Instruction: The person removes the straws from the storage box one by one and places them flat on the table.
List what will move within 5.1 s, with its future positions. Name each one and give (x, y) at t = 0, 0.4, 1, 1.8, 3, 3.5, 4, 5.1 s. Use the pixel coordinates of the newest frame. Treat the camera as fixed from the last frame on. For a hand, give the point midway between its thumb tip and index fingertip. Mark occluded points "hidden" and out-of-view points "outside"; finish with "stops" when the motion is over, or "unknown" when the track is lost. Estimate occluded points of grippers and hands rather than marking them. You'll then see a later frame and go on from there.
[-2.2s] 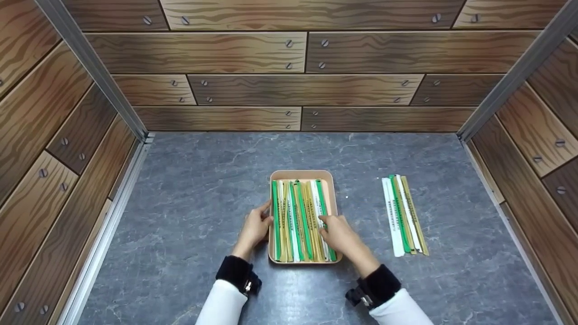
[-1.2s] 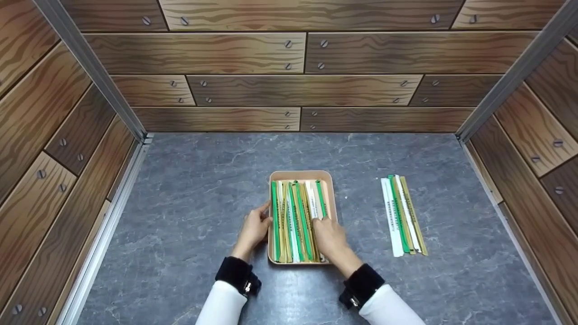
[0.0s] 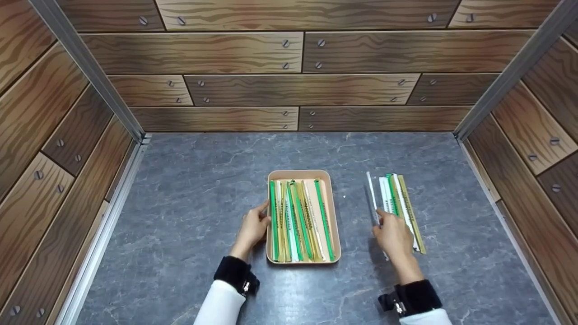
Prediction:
tan wrapped straw: (308, 221) (308, 221) (308, 221) (308, 221) (306, 220) (304, 214) (341, 206) (382, 215)
right hand: (383, 220) (387, 225) (371, 218) (316, 230) (317, 231) (316, 221) (351, 216) (392, 220)

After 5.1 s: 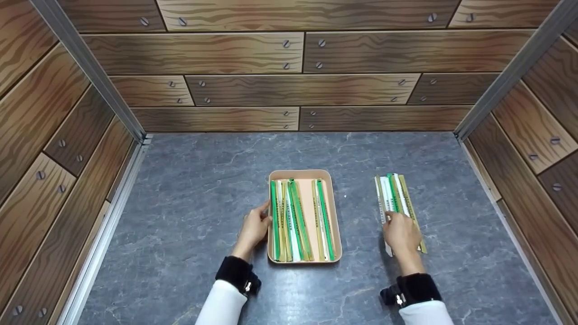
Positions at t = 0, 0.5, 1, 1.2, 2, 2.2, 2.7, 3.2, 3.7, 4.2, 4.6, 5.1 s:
tan wrapped straw: (303, 221) (303, 221) (303, 221) (302, 219) (305, 218) (305, 218) (306, 218) (318, 214) (353, 200) (381, 212) (387, 214) (388, 214)
right hand: (393, 220) (362, 216) (310, 233) (307, 240) (316, 240) (317, 239) (314, 237) (319, 234) (360, 220) (394, 221) (399, 226) (380, 220)

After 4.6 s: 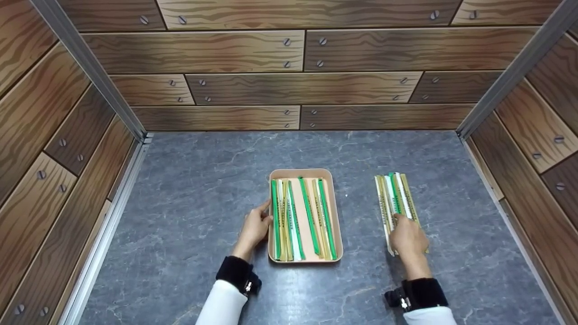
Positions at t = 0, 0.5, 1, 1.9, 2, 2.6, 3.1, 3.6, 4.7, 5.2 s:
green wrapped straw: (309, 216) (309, 216) (309, 216) (309, 216) (309, 216) (310, 214) (337, 201) (387, 203) (396, 213) (397, 213)
right hand: (400, 225) (381, 219) (326, 225) (317, 228) (318, 227) (323, 224) (352, 217) (398, 216) (403, 218) (361, 208)

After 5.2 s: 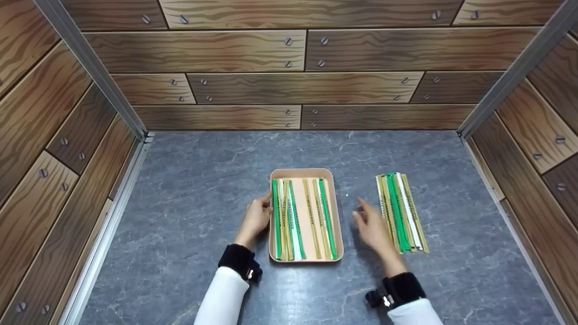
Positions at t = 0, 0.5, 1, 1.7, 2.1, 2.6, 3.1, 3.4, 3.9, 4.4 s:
tan wrapped straw: (287, 219) (287, 219) (287, 219) (287, 219) (290, 220) (292, 217) (286, 209) (257, 211) (213, 220) (209, 221)
left hand: (281, 201) (281, 201) (280, 202) (292, 217) (297, 222) (300, 224) (291, 216) (264, 216) (223, 221) (218, 223)
right hand: (362, 207) (345, 202) stops

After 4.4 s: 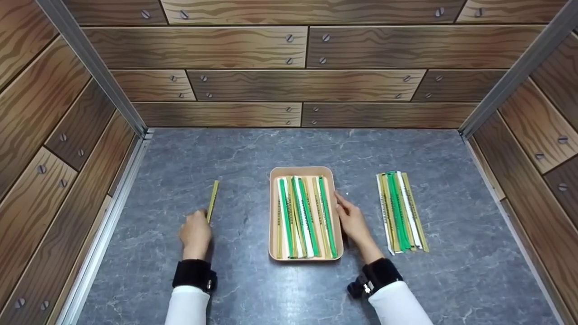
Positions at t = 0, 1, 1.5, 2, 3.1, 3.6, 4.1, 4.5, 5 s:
green wrapped straw: (286, 218) (286, 218) (286, 218) (286, 214) (288, 214) (280, 203) (224, 195) (198, 209) (196, 217)
left hand: (217, 220) (215, 220) (251, 219) (297, 220) (298, 228) (286, 212) (233, 208) (208, 219) (205, 222)

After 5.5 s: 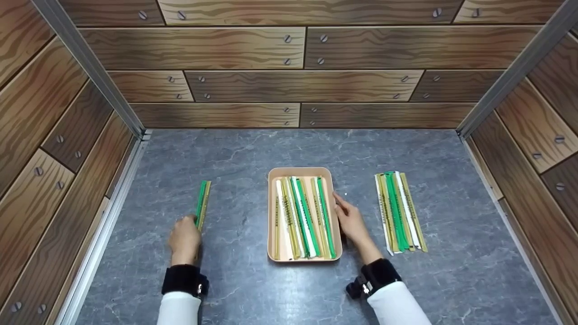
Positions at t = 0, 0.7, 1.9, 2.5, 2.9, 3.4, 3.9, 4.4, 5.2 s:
white wrapped straw: (284, 218) (284, 218) (284, 217) (281, 217) (281, 217) (279, 210) (230, 201) (193, 212) (192, 218)
left hand: (207, 225) (257, 216) (299, 230) (294, 229) (294, 231) (286, 221) (235, 216) (203, 220) (202, 225)

